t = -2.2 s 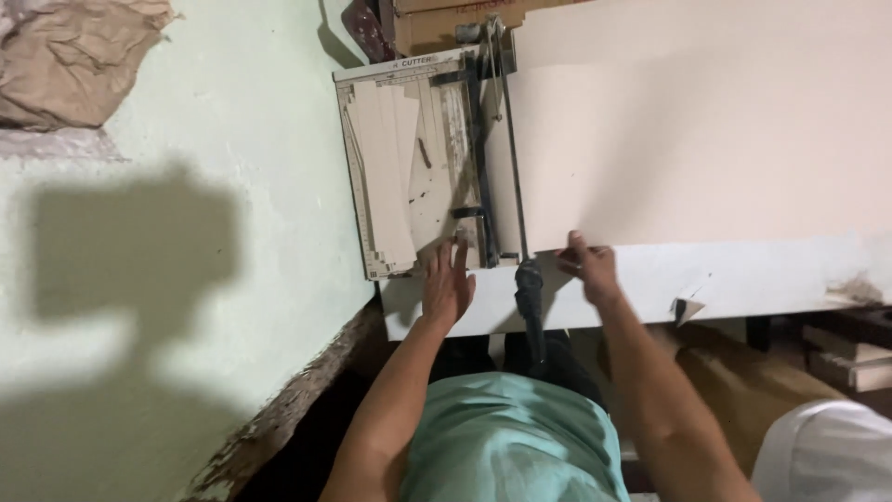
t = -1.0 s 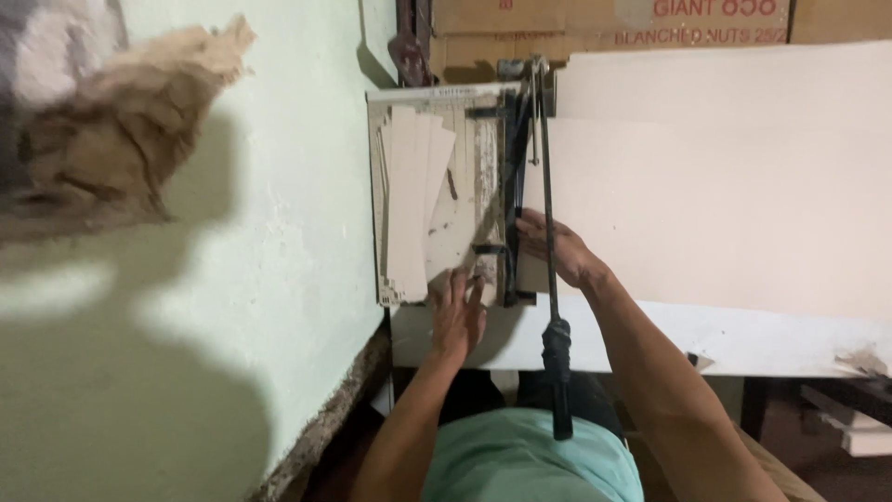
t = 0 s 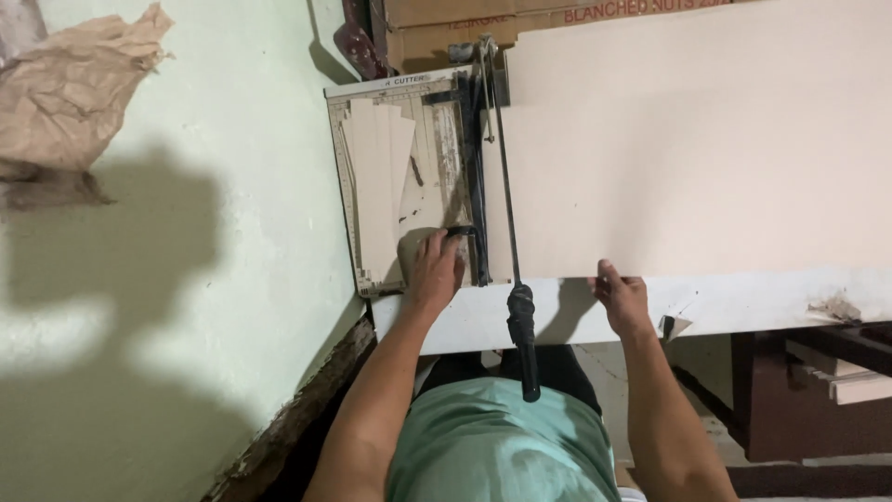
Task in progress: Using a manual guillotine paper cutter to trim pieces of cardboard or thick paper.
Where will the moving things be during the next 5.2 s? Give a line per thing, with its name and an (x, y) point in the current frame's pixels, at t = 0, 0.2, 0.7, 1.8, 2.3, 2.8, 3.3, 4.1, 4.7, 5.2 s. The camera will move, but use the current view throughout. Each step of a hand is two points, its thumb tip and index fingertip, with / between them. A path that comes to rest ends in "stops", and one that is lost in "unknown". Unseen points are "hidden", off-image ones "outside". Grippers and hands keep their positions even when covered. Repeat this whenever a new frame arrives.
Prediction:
large beige cardboard sheet: (690, 184) (684, 174) (677, 154) (687, 153) (705, 154) (700, 156) (696, 142) (680, 180) (676, 160) (713, 155)
narrow cardboard strip: hidden hidden hidden hidden hidden (446, 177) (377, 181) stops
left hand: (459, 259)/(458, 238) (471, 240)/(465, 217) (495, 227)/(493, 169) (488, 229)/(485, 169) (492, 228)/(486, 164) (485, 248)/(490, 247) (453, 241)/(459, 227) (474, 227)/(469, 210) (487, 235)/(482, 178) (488, 236)/(483, 179)
right hand: (602, 260)/(602, 268) (598, 251)/(595, 253) (598, 240)/(594, 242) (553, 278)/(564, 260) (508, 320)/(525, 283) (599, 227)/(621, 240) (612, 236)/(613, 242) (578, 261)/(582, 274) (565, 236)/(561, 259) (508, 316)/(523, 280)

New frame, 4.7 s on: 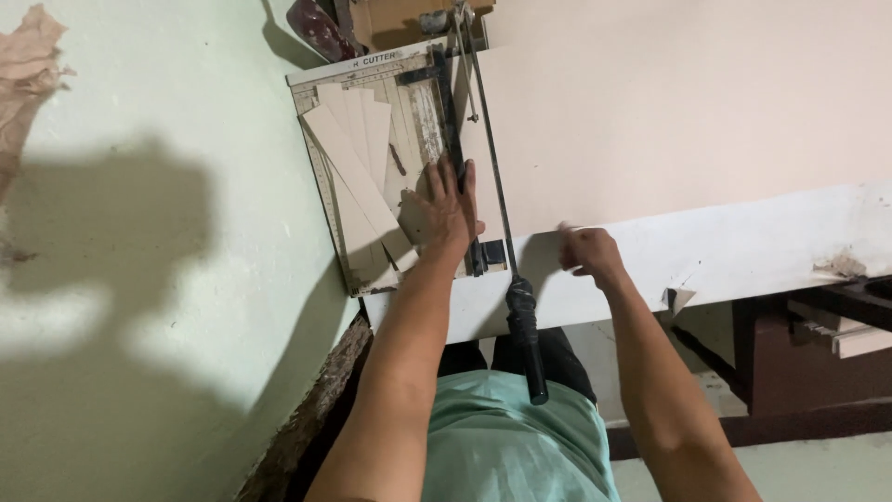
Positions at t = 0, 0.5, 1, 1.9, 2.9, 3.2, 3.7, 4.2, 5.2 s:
large beige cardboard sheet: (676, 128) (715, 119) (718, 133) (693, 122) (718, 113) (708, 152) (703, 132) (733, 124) (731, 120)
narrow cardboard strip: hidden (476, 151) (457, 183) hidden hidden hidden hidden hidden hidden
narrow cardboard strip: hidden hidden hidden hidden (400, 166) (369, 159) (375, 183) (375, 183) hidden
narrow cardboard strip: hidden hidden hidden hidden hidden hidden hidden (475, 158) (373, 167)
left hand: (478, 225)/(467, 165) (480, 225)/(469, 165) (486, 247)/(478, 254) (480, 228)/(468, 163) (445, 256)/(439, 263) (428, 223)/(431, 203) (482, 231)/(467, 166) (485, 231)/(469, 163) (428, 262)/(427, 263)
right hand: (561, 220)/(558, 243) (508, 308)/(520, 269) (594, 214)/(611, 226) (545, 240)/(549, 253) (599, 207)/(605, 216) (566, 247)/(565, 257) (551, 257)/(566, 273) (507, 315)/(520, 275) (597, 219)/(601, 227)

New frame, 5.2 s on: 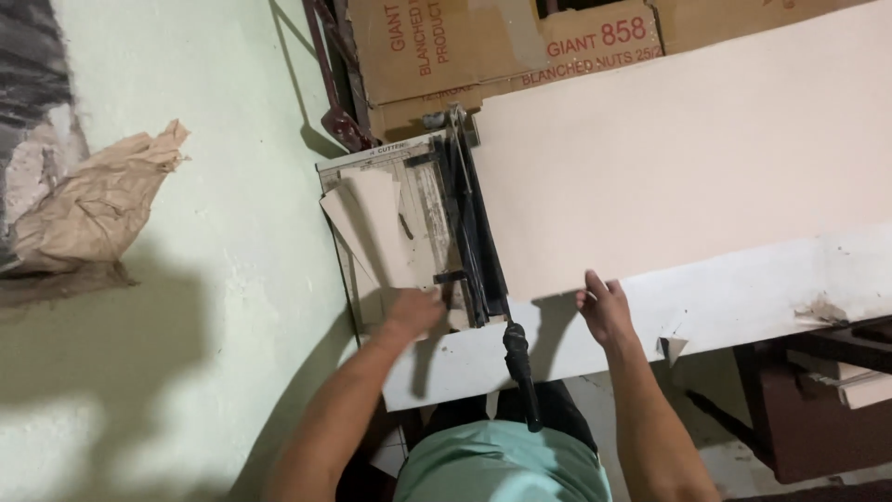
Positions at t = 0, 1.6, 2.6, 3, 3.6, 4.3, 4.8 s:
large beige cardboard sheet: (690, 188) (685, 190) (661, 194) (679, 187) (670, 218) (649, 201) (670, 202)
narrow cardboard strip: hidden (429, 235) (380, 242) (380, 242) hidden hidden hidden
narrow cardboard strip: hidden hidden hidden (480, 221) (375, 241) stops
left hand: (434, 317)/(433, 318) (464, 315)/(460, 318) (482, 289)/(468, 228) (478, 285)/(480, 244) (420, 320)/(429, 305) (479, 289)/(468, 239) (481, 290)/(477, 234)
right hand: (583, 273)/(589, 281) (589, 268)/(601, 284) (484, 375)/(515, 317) (508, 371)/(527, 319) (576, 300)/(577, 312) (526, 310)/(533, 315) (509, 371)/(524, 324)

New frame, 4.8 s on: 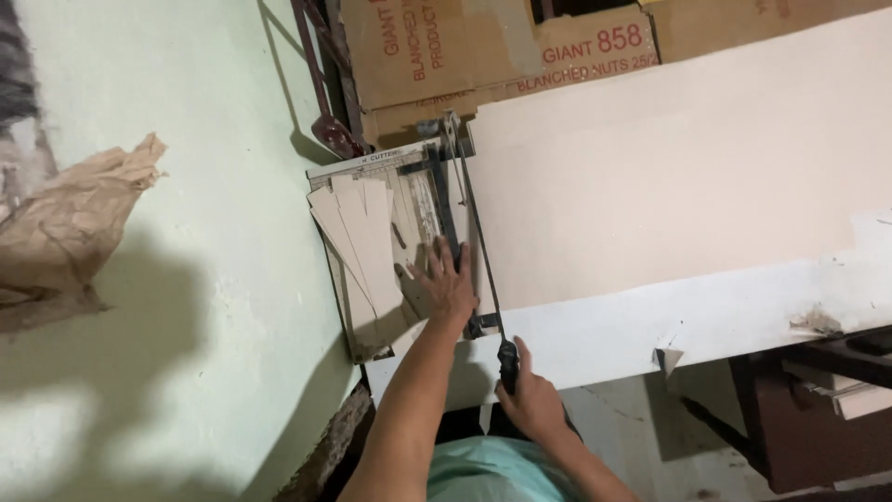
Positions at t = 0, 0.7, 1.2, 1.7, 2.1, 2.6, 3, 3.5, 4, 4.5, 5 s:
large beige cardboard sheet: (666, 209) (653, 210) (637, 211) (633, 203) (651, 205) (649, 200) (631, 234) (626, 200) (637, 201) (643, 205) (638, 198)
narrow cardboard strip: (464, 230) (369, 247) (370, 245) (370, 245) hidden hidden hidden hidden hidden hidden hidden
narrow cardboard strip: hidden hidden hidden hidden (461, 216) (398, 249) (366, 243) (366, 243) hidden hidden hidden
narrow cardboard strip: hidden hidden hidden hidden hidden hidden hidden hidden (463, 216) (466, 228) (441, 244)
left hand: (474, 298)/(469, 240) (408, 329)/(415, 309) (480, 291)/(461, 250) (475, 290)/(457, 236) (472, 296)/(468, 234) (443, 329)/(442, 337) (438, 298)/(441, 270) (477, 294)/(459, 238) (479, 297)/(462, 242) (480, 292)/(463, 238) (469, 327)/(461, 336)
right hand: (501, 381)/(516, 332) (586, 294)/(586, 304) (552, 293)/(551, 299) (478, 380)/(512, 315) (494, 378)/(512, 333) (579, 275)/(577, 287) (551, 313)/(550, 323) (532, 302)/(533, 316) (497, 374)/(512, 334) (500, 372)/(512, 330) (584, 273)/(583, 286)

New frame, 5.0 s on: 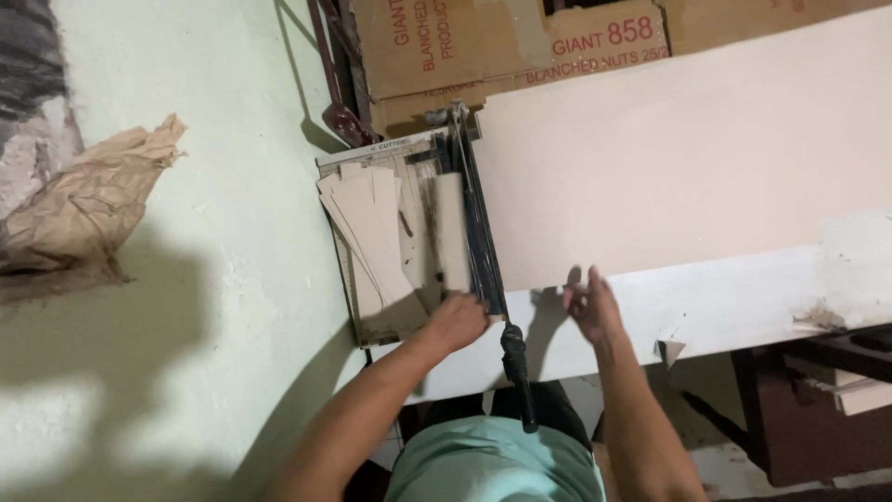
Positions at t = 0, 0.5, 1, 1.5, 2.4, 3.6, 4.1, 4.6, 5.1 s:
large beige cardboard sheet: (648, 195) (626, 226) (628, 208) (638, 215) (632, 231) (627, 213) (626, 209) (669, 229) (716, 250)
narrow cardboard strip: (452, 237) (381, 237) (381, 237) hidden hidden hidden hidden hidden hidden
narrow cardboard strip: hidden hidden hidden (477, 234) (384, 242) (384, 236) hidden hidden hidden
narrow cardboard strip: hidden hidden hidden hidden hidden (477, 219) (456, 247) (385, 251) (387, 256)
left hand: (477, 320)/(468, 328) (458, 285)/(460, 258) (482, 283)/(470, 230) (483, 284)/(469, 231) (413, 315)/(417, 303) (482, 287)/(484, 236) (473, 333)/(473, 328) (415, 334)/(414, 319) (428, 365)/(424, 343)
right hand: (593, 269)/(591, 283) (561, 298)/(558, 311) (541, 306)/(543, 311) (513, 377)/(521, 327) (599, 302)/(606, 316) (507, 371)/(522, 323) (608, 273)/(605, 287) unknown

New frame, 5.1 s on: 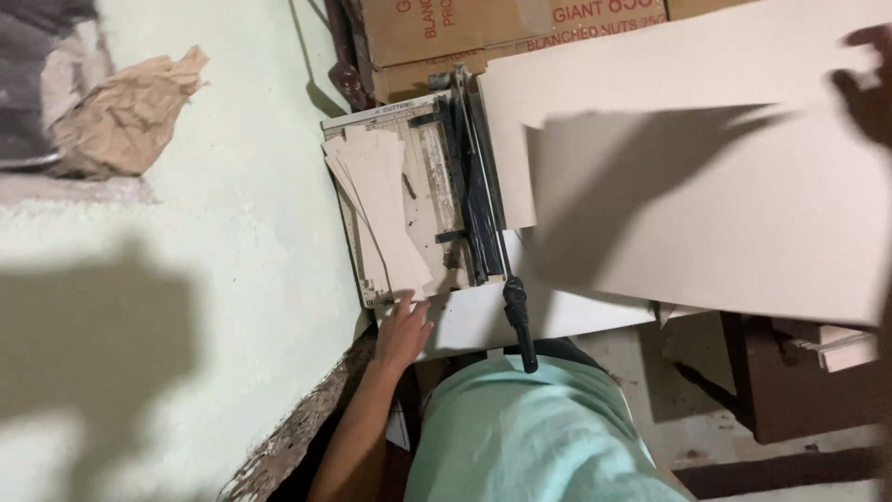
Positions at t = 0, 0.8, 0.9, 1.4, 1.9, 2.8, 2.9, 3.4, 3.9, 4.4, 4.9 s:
large beige cardboard sheet: (711, 209) (654, 195) (626, 197) (602, 169) (629, 147) (610, 149) (612, 148) (626, 157) (612, 185) (595, 155) (589, 146)
narrow cardboard strip: hidden hidden hidden hidden hidden (479, 187) (473, 185) (459, 203) (392, 203) stops
left hand: (431, 324)/(427, 303) (447, 331)/(445, 318) (459, 318)/(455, 306) (477, 251)/(472, 233) (485, 235)/(473, 190) (483, 246)/(471, 194) (485, 246)/(470, 193) (465, 256)/(463, 250) (446, 253)/(446, 236) (495, 239)/(478, 188) (481, 243)/(470, 188)
right hand: (828, 68)/(843, 42) (590, 267)/(592, 273) (569, 272)/(572, 281) (540, 243)/(538, 257) (544, 248)/(540, 256) (510, 312)/(519, 280) (508, 316)/(519, 281) (559, 254)/(561, 263) (570, 261)/(567, 278) (552, 238)/(547, 250) (489, 315)/(516, 270)

